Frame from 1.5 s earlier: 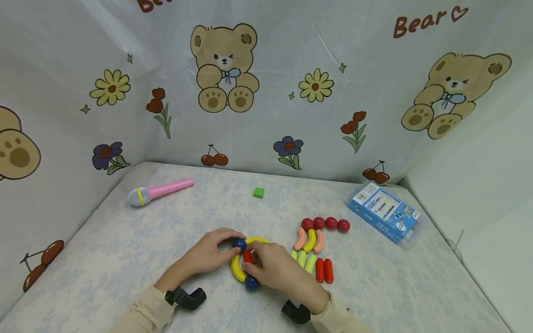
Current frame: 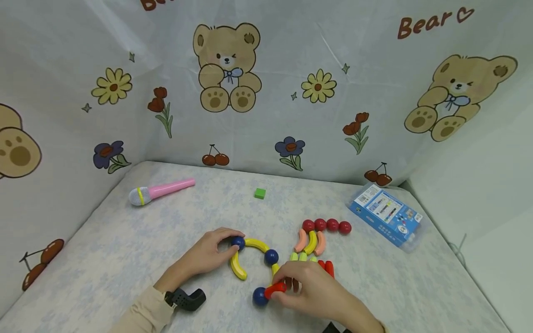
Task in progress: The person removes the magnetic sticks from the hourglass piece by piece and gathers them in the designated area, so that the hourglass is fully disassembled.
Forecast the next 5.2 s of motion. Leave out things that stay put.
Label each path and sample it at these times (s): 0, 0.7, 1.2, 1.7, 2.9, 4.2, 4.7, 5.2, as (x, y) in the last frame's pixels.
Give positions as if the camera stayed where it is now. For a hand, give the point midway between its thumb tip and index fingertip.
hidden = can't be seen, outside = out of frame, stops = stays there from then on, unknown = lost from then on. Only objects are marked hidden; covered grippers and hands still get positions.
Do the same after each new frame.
red straight magnetic stick: (276, 290) (271, 278) (270, 273) (283, 267) (268, 270) (306, 238) (333, 253) (341, 271)
blue magnetic ball: (260, 296) (254, 284) (250, 278) (265, 273) (250, 277) (247, 273) stops
yellow curved magnetic stick: (276, 269) (276, 261) (264, 282) (270, 271) stops
yellow curved magnetic stick: (236, 267) (236, 267) (236, 267) (236, 267) (235, 255) stops
left hand: (245, 243) (246, 244) (246, 244) (246, 244) (252, 251) (255, 255) stops
right hand: (274, 294) (274, 280) (274, 272) (284, 269) (270, 272) (309, 241) (335, 252) (343, 268)

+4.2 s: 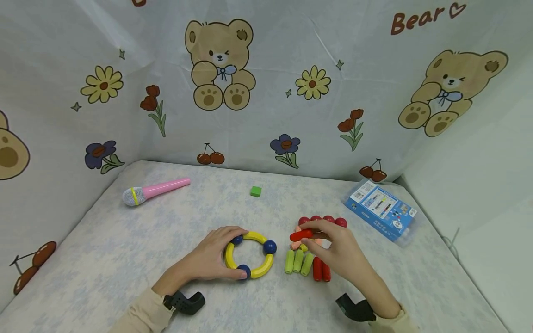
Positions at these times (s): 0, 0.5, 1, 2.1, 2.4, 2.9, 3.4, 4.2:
red straight magnetic stick: (301, 235) (328, 249) (337, 267) (336, 271) stops
blue magnetic ball: (270, 247) (270, 247) (270, 247) (271, 254) (270, 261) (268, 268) (280, 256) (345, 217)
blue magnetic ball: (243, 272) (243, 271) (243, 271) (241, 277) (235, 274) (229, 270) (229, 269) (230, 261)
yellow curved magnetic stick: (264, 268) (264, 268) (264, 268) (262, 275) (256, 278) (249, 282) (249, 281) (250, 270)
yellow curved magnetic stick: (255, 236) (255, 236) (255, 236) (257, 242) (260, 243) (259, 247) (260, 247) (255, 236)
left hand: (251, 253) (251, 253) (251, 253) (250, 258) (249, 253) (249, 253) (249, 253) (246, 242)
right hand: (305, 239) (331, 249) (339, 265) (278, 258) (273, 266) (269, 272) (283, 260) (349, 219)

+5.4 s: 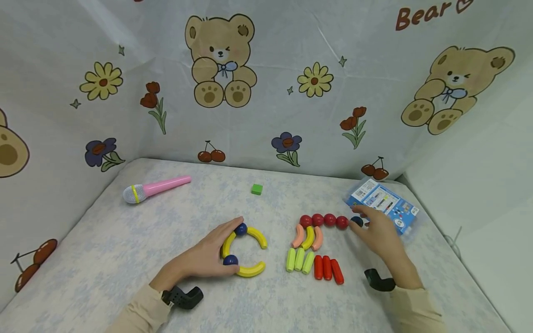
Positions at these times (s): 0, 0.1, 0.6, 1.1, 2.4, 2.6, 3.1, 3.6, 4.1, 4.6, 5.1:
blue magnetic ball: (241, 228) (241, 228) (241, 228) (242, 228) (250, 224) (249, 223) (249, 223) (249, 223) (251, 226) (263, 241) (260, 249)
blue magnetic ball: (231, 262) (230, 262) (235, 259) (236, 260) (234, 251) (233, 250) (232, 250) (233, 250) (232, 251) (231, 255) (224, 241)
yellow curved magnetic stick: (252, 271) (252, 271) (258, 269) (252, 277) (301, 247) (319, 240) (332, 242) (327, 244) (324, 242) stops
yellow curved magnetic stick: (258, 236) (258, 236) (260, 233) (260, 233) (267, 235) (266, 234) (266, 234) (266, 233) (267, 238) (271, 263) (272, 269)
yellow curved magnetic stick: (227, 244) (227, 244) (229, 244) (229, 244) (235, 235) (234, 235) (234, 235) (234, 234) (235, 236) (245, 242) (244, 238)
right hand: (353, 217) (346, 218) (289, 251) (262, 279) (308, 252) (326, 243) (340, 244) (331, 242) (321, 239) (277, 267) (271, 281)

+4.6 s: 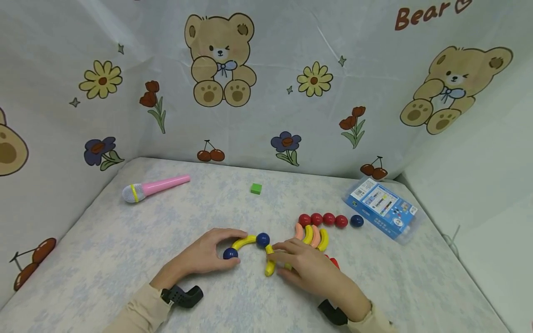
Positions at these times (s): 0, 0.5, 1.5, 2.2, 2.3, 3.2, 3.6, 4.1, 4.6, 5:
blue magnetic ball: (262, 240) (259, 248) (261, 246) (256, 247) (255, 248) (252, 251) (253, 250) (254, 244) stops
blue magnetic ball: (231, 254) (224, 240) (220, 232) (221, 235) (220, 236) hidden hidden (223, 246) stops
yellow curved magnetic stick: (271, 262) (271, 268) (278, 254) (274, 254) (273, 254) (271, 259) (268, 263) (292, 243) (332, 225) (337, 236)
left hand: (247, 249) (240, 241) (233, 234) (235, 237) (236, 238) (252, 251) (255, 251) (245, 242) (239, 241) (239, 240)
right hand: (276, 266) (270, 280) (288, 257) (283, 258) (281, 260) (275, 266) (273, 271) (299, 248) (339, 222) (342, 228)

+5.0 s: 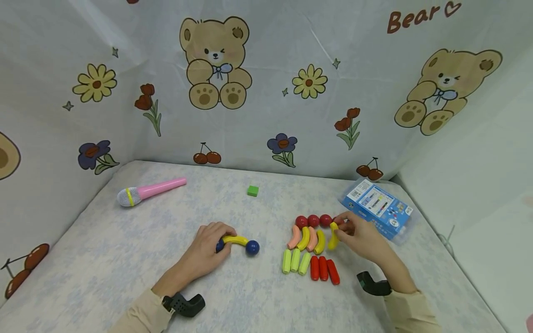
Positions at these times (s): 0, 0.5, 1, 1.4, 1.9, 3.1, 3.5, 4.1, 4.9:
blue magnetic ball: (252, 247) (257, 246) (266, 254) (270, 266) (272, 271) (348, 226) stops
blue magnetic ball: (220, 245) (222, 245) (232, 241) (237, 246) (236, 243) hidden hidden (240, 246) (243, 254)
yellow curved magnetic stick: (236, 240) (243, 238) (252, 242) (256, 248) (256, 248) hidden hidden (260, 251) (260, 264)
right hand: (338, 229) (332, 237) (306, 239) (271, 269) (271, 276) (350, 228) (350, 229) (316, 236) (265, 281)

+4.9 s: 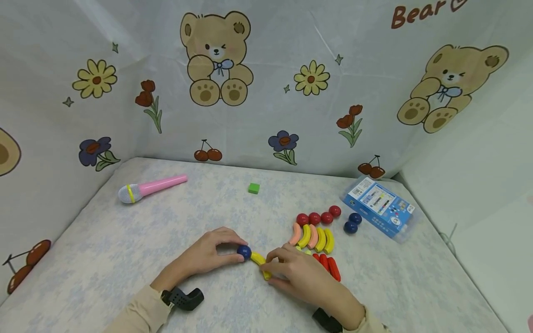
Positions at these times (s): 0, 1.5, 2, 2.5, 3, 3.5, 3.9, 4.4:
yellow curved magnetic stick: (261, 262) (255, 270) (263, 283) (271, 285) (306, 251) (340, 238) (338, 243) hidden
right hand: (266, 279) (263, 286) (263, 296) (268, 295) (304, 256) (336, 243) (336, 246) (320, 246)

